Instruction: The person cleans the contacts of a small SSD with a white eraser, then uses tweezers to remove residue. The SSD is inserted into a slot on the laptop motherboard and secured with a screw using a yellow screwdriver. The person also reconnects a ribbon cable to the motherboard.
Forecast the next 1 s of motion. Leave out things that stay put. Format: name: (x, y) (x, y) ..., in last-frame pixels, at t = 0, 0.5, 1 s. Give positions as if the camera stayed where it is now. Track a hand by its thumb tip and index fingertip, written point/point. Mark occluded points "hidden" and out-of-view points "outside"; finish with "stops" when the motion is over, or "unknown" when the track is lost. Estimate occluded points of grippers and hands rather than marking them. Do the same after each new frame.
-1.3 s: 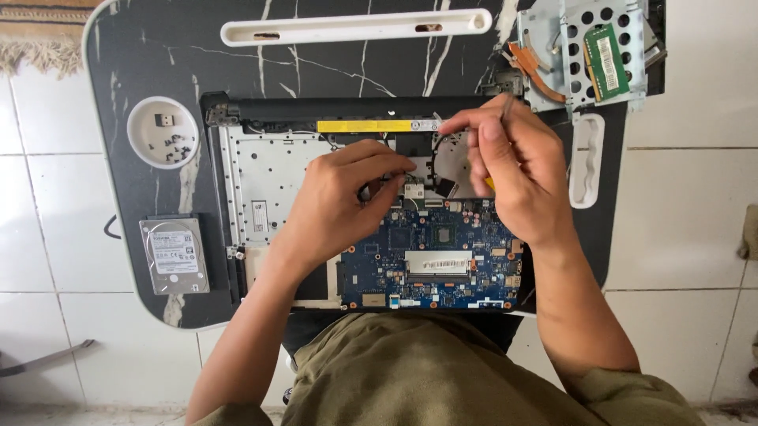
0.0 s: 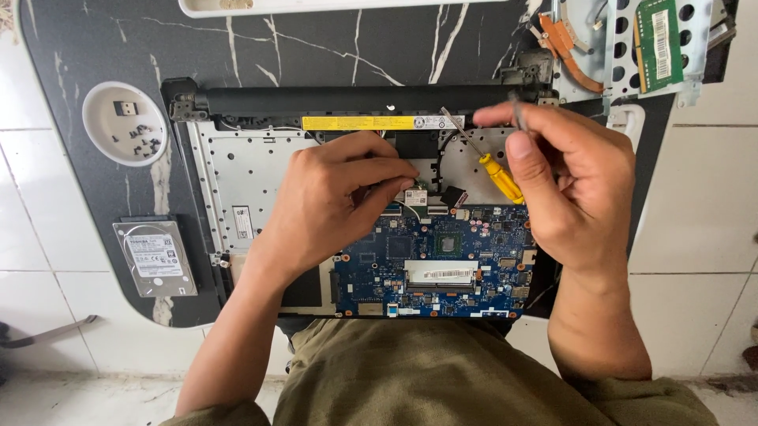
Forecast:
metal tweezers: (520, 118) (503, 130) hidden
left hand: (407, 180)/(416, 176) (405, 175)/(416, 175) (344, 162)/(371, 149)
right hand: (511, 136)/(482, 121) (499, 133)/(480, 109) (395, 189)/(415, 161)

